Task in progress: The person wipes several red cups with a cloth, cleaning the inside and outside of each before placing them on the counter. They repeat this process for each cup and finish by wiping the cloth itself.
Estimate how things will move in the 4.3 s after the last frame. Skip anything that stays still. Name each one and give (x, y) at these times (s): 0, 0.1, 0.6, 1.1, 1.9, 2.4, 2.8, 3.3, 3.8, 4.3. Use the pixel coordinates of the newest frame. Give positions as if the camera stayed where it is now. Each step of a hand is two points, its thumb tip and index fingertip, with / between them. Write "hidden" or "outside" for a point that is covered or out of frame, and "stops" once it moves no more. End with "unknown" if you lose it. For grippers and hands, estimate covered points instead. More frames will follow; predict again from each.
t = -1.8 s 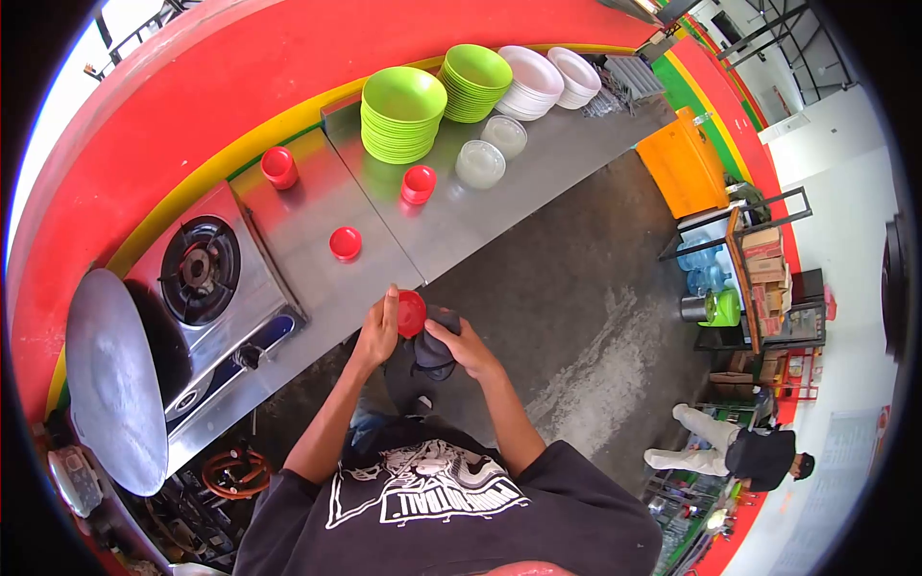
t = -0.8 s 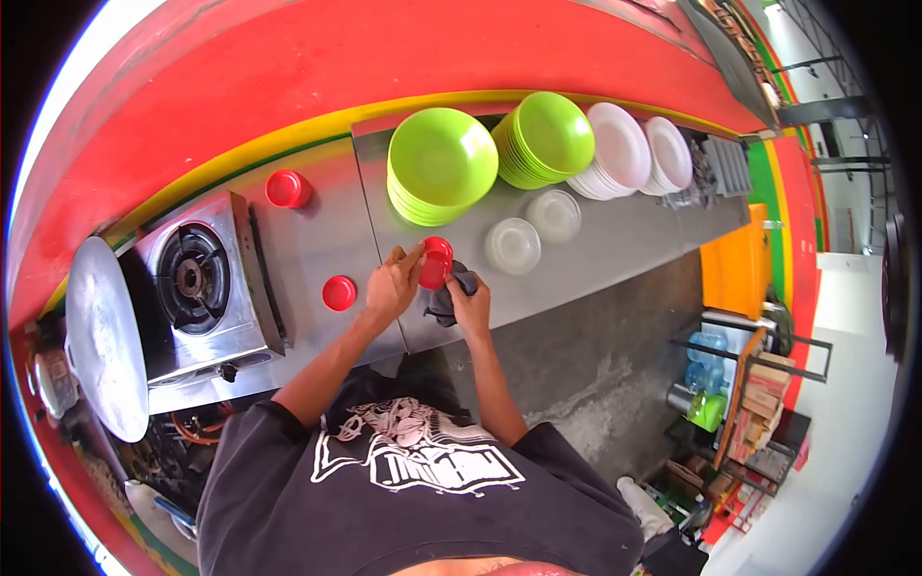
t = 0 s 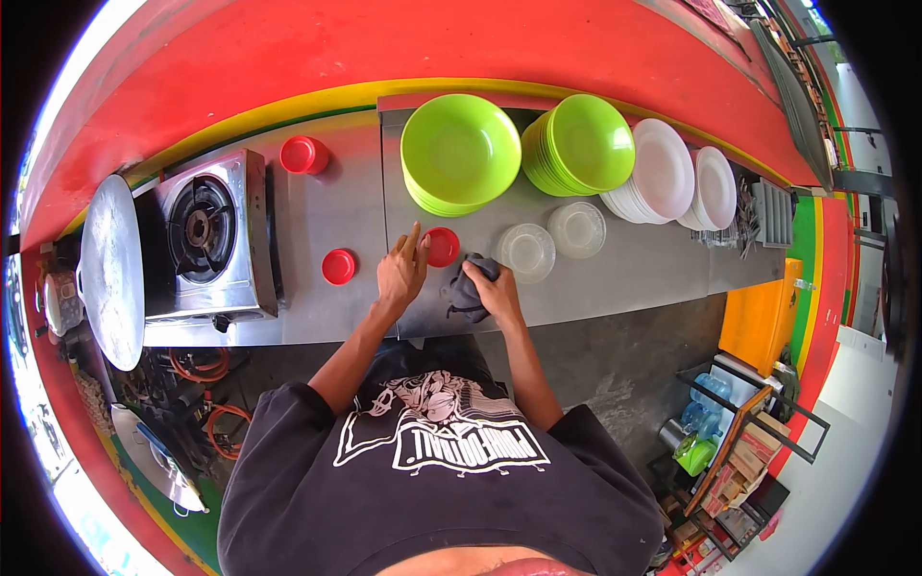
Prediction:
dark grey cloth: (470, 287) (470, 294) (376, 331) (396, 347) (348, 358) (356, 372) (350, 364) (347, 353) (358, 347) (356, 354)
small red cup: (339, 265) (339, 265) (339, 265) (330, 284) (337, 335) (344, 352) (341, 348) (339, 338) (343, 333) (342, 344)
left hand: (425, 241)/(419, 227) (413, 246)/(406, 231) (345, 291)/(337, 257) (302, 279)/(323, 285) (293, 315)/(314, 344) (312, 324)/(332, 353) (308, 319)/(324, 348) (307, 310)/(335, 339) (307, 313)/(335, 347) (331, 318)/(325, 340)
right hand: (466, 264)/(471, 271) (470, 271)/(474, 278) (372, 311)/(377, 315) (416, 342)/(417, 326) (345, 334)/(348, 322) (345, 354)/(349, 340) (337, 347)/(340, 336) (335, 336)/(339, 326) (348, 331)/(356, 320) (343, 334)/(350, 322)

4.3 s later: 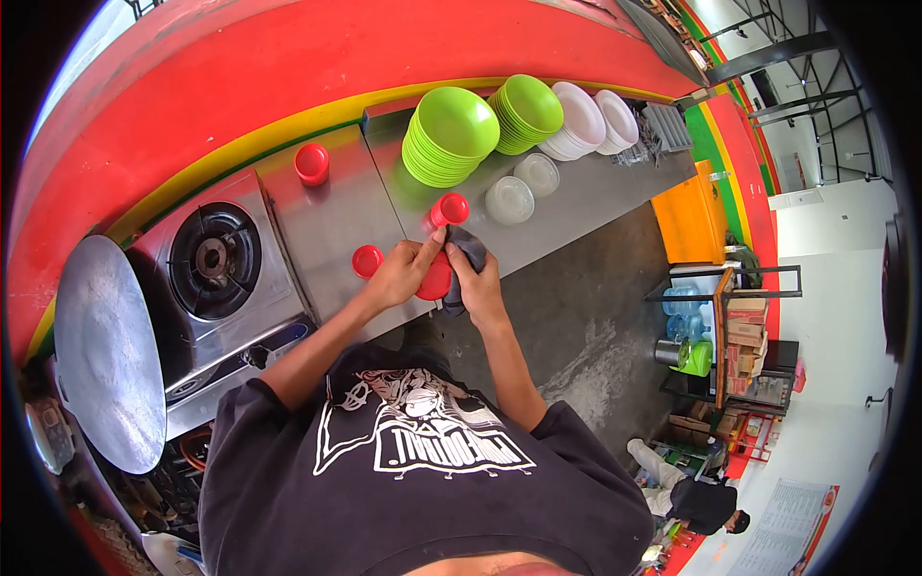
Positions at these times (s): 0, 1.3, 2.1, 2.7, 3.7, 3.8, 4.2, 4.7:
dark grey cloth: (462, 262) (445, 252) (423, 274) (431, 283) (430, 291) (426, 299) (426, 290) (433, 286)
small red cup: (434, 276) (411, 245) (391, 284) (401, 279) (403, 287) (400, 300) (399, 285) (404, 282)
left hand: (438, 234)/(422, 273) (384, 203)/(400, 255) (399, 227)/(403, 273) (392, 244)/(411, 279) (395, 252)/(407, 293) (400, 253)/(401, 296) (383, 249)/(399, 287) (389, 241)/(403, 281)
right hand: (450, 245)/(446, 241) (440, 257)/(444, 221) (413, 277)/(418, 261) (427, 280)/(430, 266) (423, 286)/(430, 271) (421, 295)/(429, 280) (421, 285)/(439, 277) (424, 289)/(443, 276)

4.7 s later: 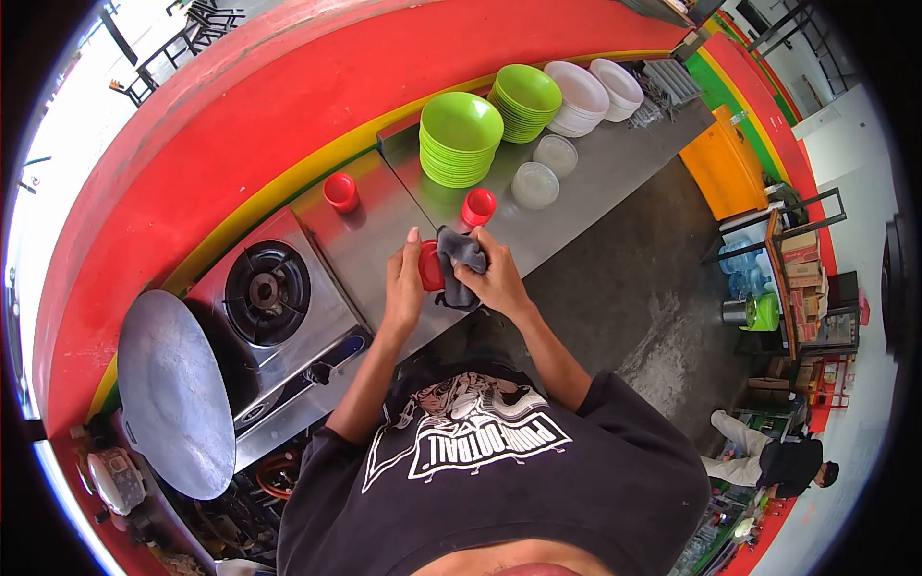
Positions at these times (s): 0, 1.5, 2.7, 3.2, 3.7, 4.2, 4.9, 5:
dark grey cloth: (460, 265) (452, 277) (496, 275) (511, 223) (511, 217) (517, 227) (473, 255) (478, 252)
small red cup: (431, 265) (428, 249) (483, 234) (485, 200) stops
left hand: (409, 230)/(431, 264) (414, 241)/(445, 246) (471, 201)/(490, 209) (478, 199)/(470, 189) (480, 189)/(473, 189) (460, 200)/(448, 203) (430, 277)/(412, 249) (428, 274)/(407, 248)
right hand: (452, 269)/(467, 254) (453, 281)/(462, 260) (490, 241)/(485, 249) (500, 203)/(502, 208) (498, 197)/(503, 205) (509, 207)/(511, 217) (470, 262)/(473, 241) (474, 259)/(480, 240)

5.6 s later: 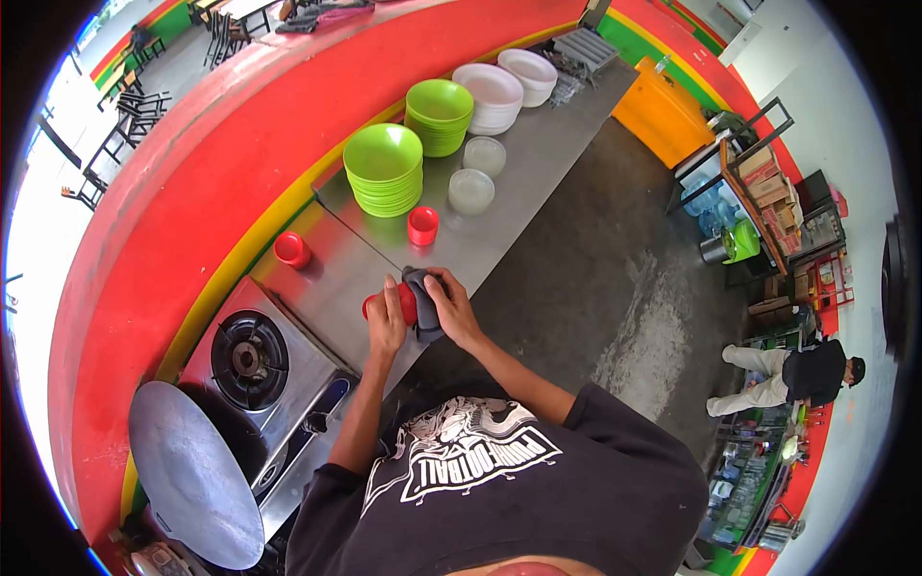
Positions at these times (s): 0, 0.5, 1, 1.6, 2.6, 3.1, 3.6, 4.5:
dark grey cloth: (422, 302) (484, 396) (513, 467) (500, 467) (510, 471) (542, 473) (540, 471) (559, 468)
small red cup: (405, 304) (463, 387) (491, 459) (475, 461) (486, 466) (524, 457) (524, 458) (537, 460)
left hand: (387, 280)/(402, 308) (459, 357)/(459, 389) (494, 442)/(493, 465) (475, 445)/(471, 470) (500, 453)/(488, 475) (542, 445)/(534, 464) (544, 449)/(531, 470) (551, 470)/(548, 472)
right hand: (427, 279)/(421, 275) (486, 358)/(471, 373) (509, 434)/(497, 449) (488, 440)/(483, 454) (506, 448)/(496, 457) (555, 439)/(540, 448) (549, 439)/(534, 444) (574, 446)/(558, 448)

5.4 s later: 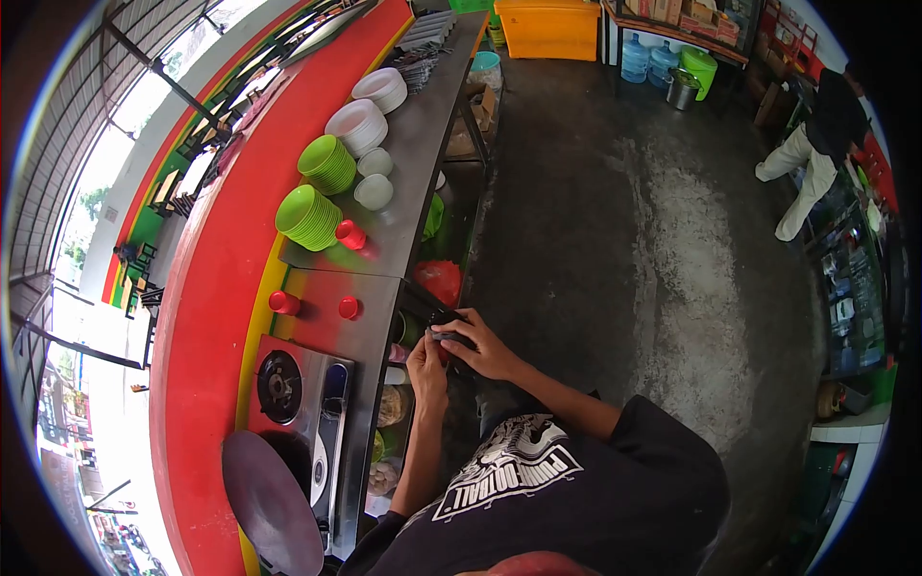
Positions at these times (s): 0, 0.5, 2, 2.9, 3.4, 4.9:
dark grey cloth: (451, 334) (451, 331) (415, 318) (363, 253) (365, 220) (352, 260)
small red cup: (435, 336) (430, 322) (403, 330) (344, 238) (337, 223) (339, 229)
left hand: (428, 333)/(446, 334) (409, 320)/(429, 319) (392, 320)/(405, 321) (343, 245)/(342, 240) (342, 224)/(328, 216) (331, 296)/(329, 299)
right hand: (446, 346)/(438, 330) (449, 351)/(442, 340) (407, 320)/(401, 308) (349, 234)/(357, 249) (344, 218)/(352, 222) (339, 254)/(348, 261)

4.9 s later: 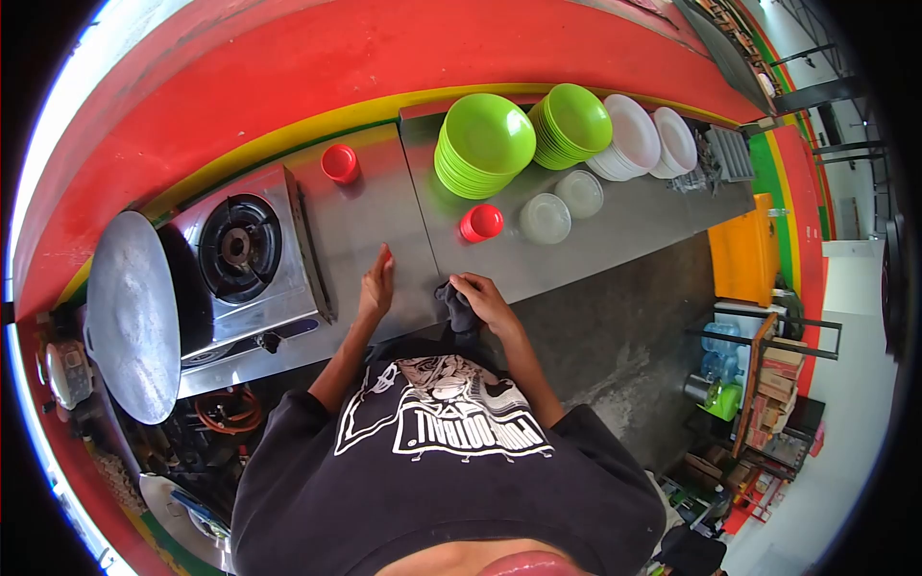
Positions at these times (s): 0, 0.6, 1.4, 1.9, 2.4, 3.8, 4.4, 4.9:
dark grey cloth: (455, 307) (426, 319) (409, 332) (406, 340) (416, 345) (435, 336) (358, 343) (375, 359)
small red cup: (386, 256) (420, 292) (403, 301) (407, 301) (411, 313) (423, 306) (361, 290) (370, 295)
left hand: (391, 263)/(384, 248) (405, 265)/(412, 292) (370, 269)/(389, 306) (381, 267)/(396, 307) (406, 269)/(405, 308) (421, 261)/(413, 295) (338, 283)/(376, 289) (350, 286)/(393, 295)
right hand: (454, 279)/(450, 293) (440, 269)/(432, 281) (425, 266)/(415, 300) (430, 265)/(411, 290) (429, 265)/(415, 292) (432, 268)/(419, 279) (341, 331)/(348, 314) (362, 326)/(360, 313)

